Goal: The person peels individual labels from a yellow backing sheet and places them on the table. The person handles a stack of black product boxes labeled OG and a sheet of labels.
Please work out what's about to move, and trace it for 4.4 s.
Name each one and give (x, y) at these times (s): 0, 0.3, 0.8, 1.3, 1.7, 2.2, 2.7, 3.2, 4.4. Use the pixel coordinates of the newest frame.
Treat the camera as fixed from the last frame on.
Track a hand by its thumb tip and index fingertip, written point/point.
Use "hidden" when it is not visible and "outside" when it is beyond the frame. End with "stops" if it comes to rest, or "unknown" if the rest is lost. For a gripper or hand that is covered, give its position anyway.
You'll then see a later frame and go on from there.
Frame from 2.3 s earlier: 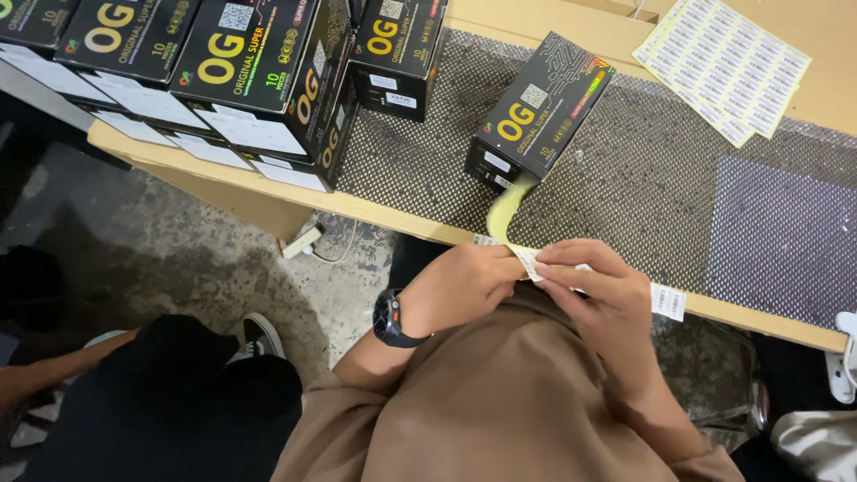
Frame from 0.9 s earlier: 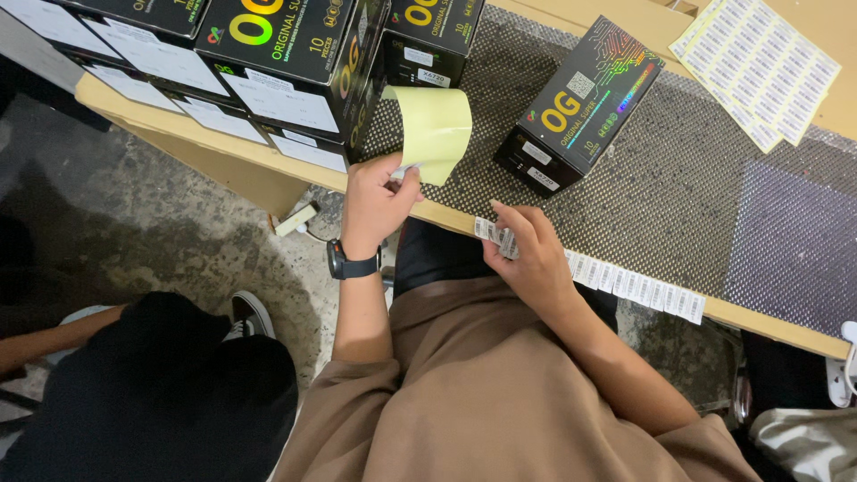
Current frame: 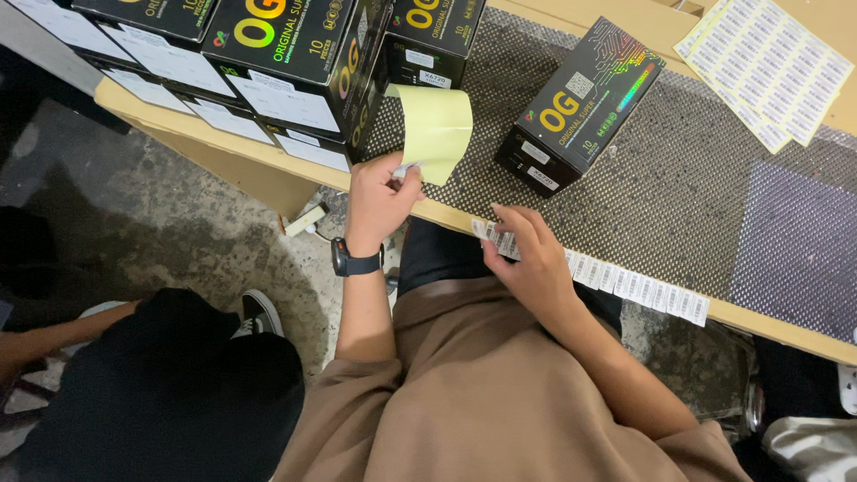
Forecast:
yellow backing sheet: (434, 131) (435, 132) (434, 131) (435, 131) (437, 158) (537, 205) (423, 222) (429, 227) (412, 127)
short strip of white barcode labels: (402, 171) (404, 172) (403, 170) (402, 170) (413, 193) (539, 254) (558, 268) (535, 251) (465, 225)
left hand: (415, 170)/(422, 180) (416, 170)/(425, 176) (415, 172)/(424, 168) (415, 169)/(423, 178) (427, 194)/(434, 173) (543, 275)/(538, 263) (533, 257)/(535, 260) (509, 242)/(510, 249) (420, 144)/(421, 154)
right hand: (487, 239)/(494, 209) (486, 240)/(488, 208) (487, 238)/(487, 207) (482, 241)/(478, 214) (500, 286)/(499, 267) (530, 265)/(541, 252) (520, 265)/(527, 243) (502, 258)/(512, 230) (468, 225)/(465, 185)

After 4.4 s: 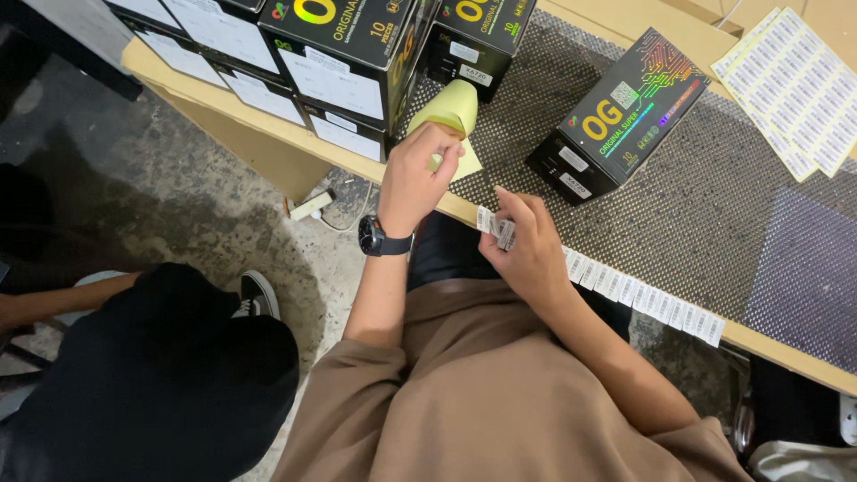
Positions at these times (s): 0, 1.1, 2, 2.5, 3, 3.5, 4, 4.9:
yellow backing sheet: (451, 123) (456, 123) (459, 122) (460, 122) (461, 121) (506, 174) (669, 242) (698, 256)
short strip of white barcode labels: (495, 228) (478, 230) (489, 225) (483, 228) (477, 223) (494, 229) stops
left hand: (458, 142)/(458, 151) (459, 144)/(457, 155) (457, 145)/(453, 156) (458, 147)/(453, 157) (459, 147)/(454, 155) (492, 211)/(476, 215) (624, 283)/(620, 284) (671, 245)/(653, 251)
right hand: (494, 227)/(500, 187) (480, 238)/(483, 208) (486, 228)/(488, 199) (485, 229)/(477, 215) (477, 250)/(475, 224) (512, 272)/(546, 214) (643, 304)/(689, 235) (688, 265)/(716, 236)

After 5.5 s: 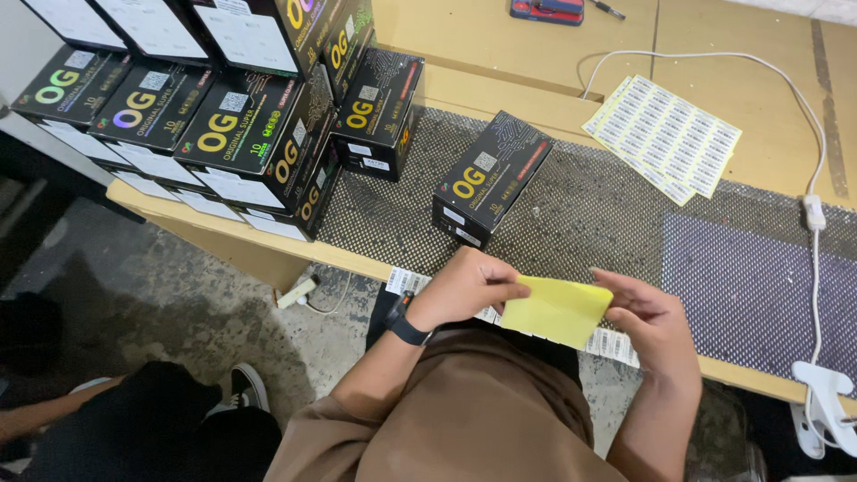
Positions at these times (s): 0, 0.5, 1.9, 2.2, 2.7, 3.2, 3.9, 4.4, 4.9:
yellow backing sheet: (556, 309) (540, 297) (533, 307) (533, 307) (534, 330) (545, 333) (546, 341) (576, 264) (568, 276)
left hand: (525, 292)/(528, 289) (508, 279)/(511, 276) (526, 304)/(524, 280) (530, 291)/(529, 300) (531, 314)/(535, 329) (532, 320)/(541, 334) (525, 326)/(531, 339) (543, 271)/(537, 286) (564, 263)/(543, 298)
right hand: (595, 310)/(595, 275) (562, 318)/(559, 311) (552, 312)/(548, 300) (548, 311)/(555, 263) (548, 318)/(544, 316) (564, 321)/(563, 326) (572, 343)/(572, 337) (568, 260)/(573, 254) (570, 286)/(569, 292)

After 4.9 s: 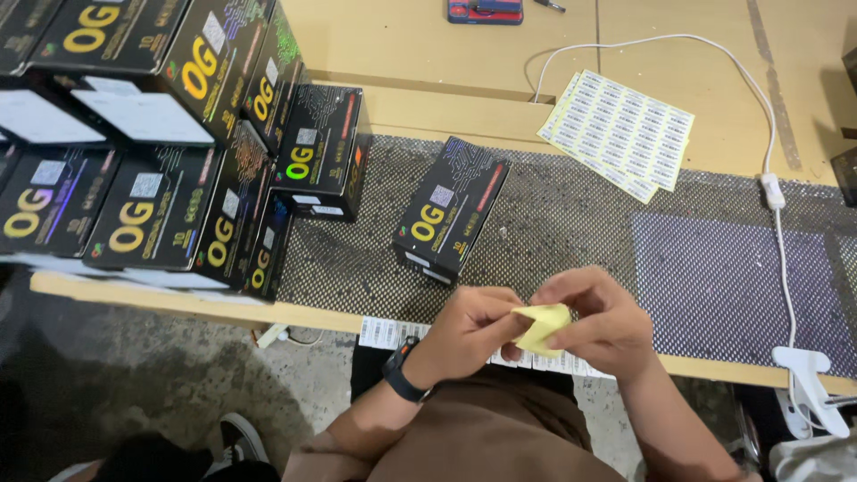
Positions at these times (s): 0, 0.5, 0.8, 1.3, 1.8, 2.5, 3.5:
yellow backing sheet: (541, 328) (510, 268) (475, 250) (482, 226) (458, 227) (499, 91) (503, 98)
left hand: (534, 318)/(518, 355) (496, 270)/(506, 274) (463, 239)/(466, 252) (478, 238)/(484, 233) (456, 244)/(464, 227) (410, 198)/(415, 198) (407, 198)/(411, 203)
right hand: (544, 337)/(544, 345) (519, 274)/(547, 276) (474, 265)/(457, 236) (466, 240)/(465, 229) (467, 221)/(461, 217) (509, 104)/(507, 103) (517, 98)/(525, 105)

